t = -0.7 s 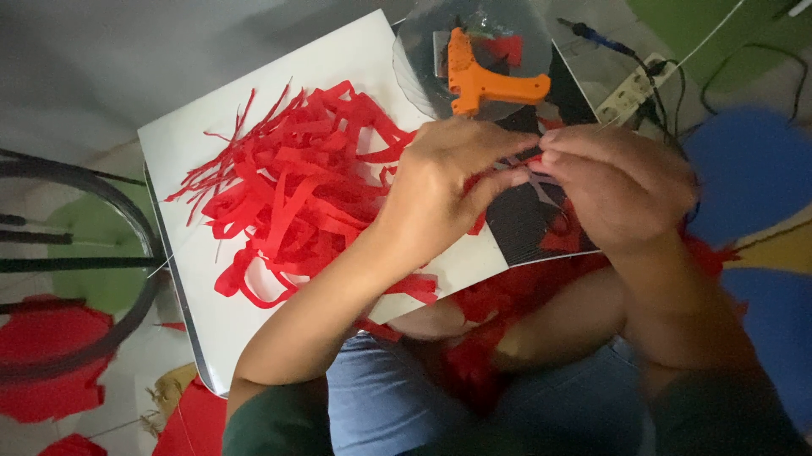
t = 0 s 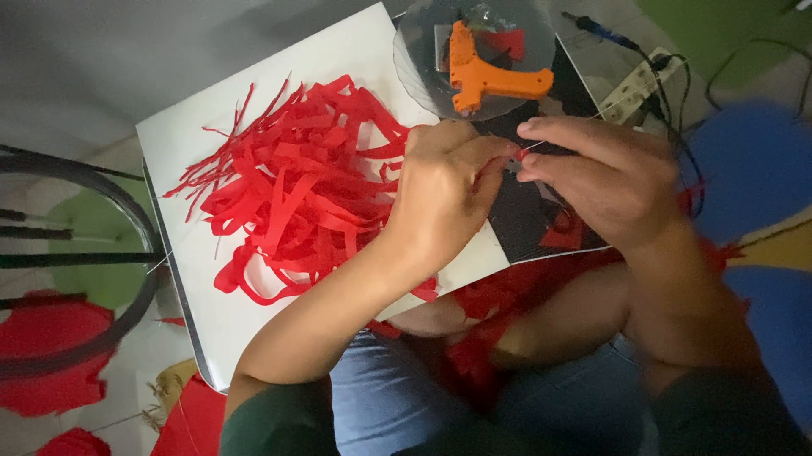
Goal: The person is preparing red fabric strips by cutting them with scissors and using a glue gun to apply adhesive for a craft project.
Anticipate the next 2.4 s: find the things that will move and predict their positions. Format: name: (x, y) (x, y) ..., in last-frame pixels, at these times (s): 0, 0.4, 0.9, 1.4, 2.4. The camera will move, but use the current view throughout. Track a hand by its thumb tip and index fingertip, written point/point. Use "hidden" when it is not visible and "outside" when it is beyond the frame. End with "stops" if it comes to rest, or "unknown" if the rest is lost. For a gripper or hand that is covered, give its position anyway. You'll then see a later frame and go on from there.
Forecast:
red fabric strip: (519, 155) (530, 150) (527, 154) (524, 152) (419, 90)
thin white wire: (596, 115) (601, 86) (611, 105) (569, 92) (464, 3)
left hand: (497, 150)/(513, 150) (496, 145)/(509, 132) (501, 158)/(514, 152) (516, 169)/(519, 156) (394, 98)/(397, 84)
right hand: (526, 158)/(524, 167) (604, 133)/(597, 126) (536, 159)/(534, 153) (529, 144)/(533, 147) (502, 98)/(509, 49)

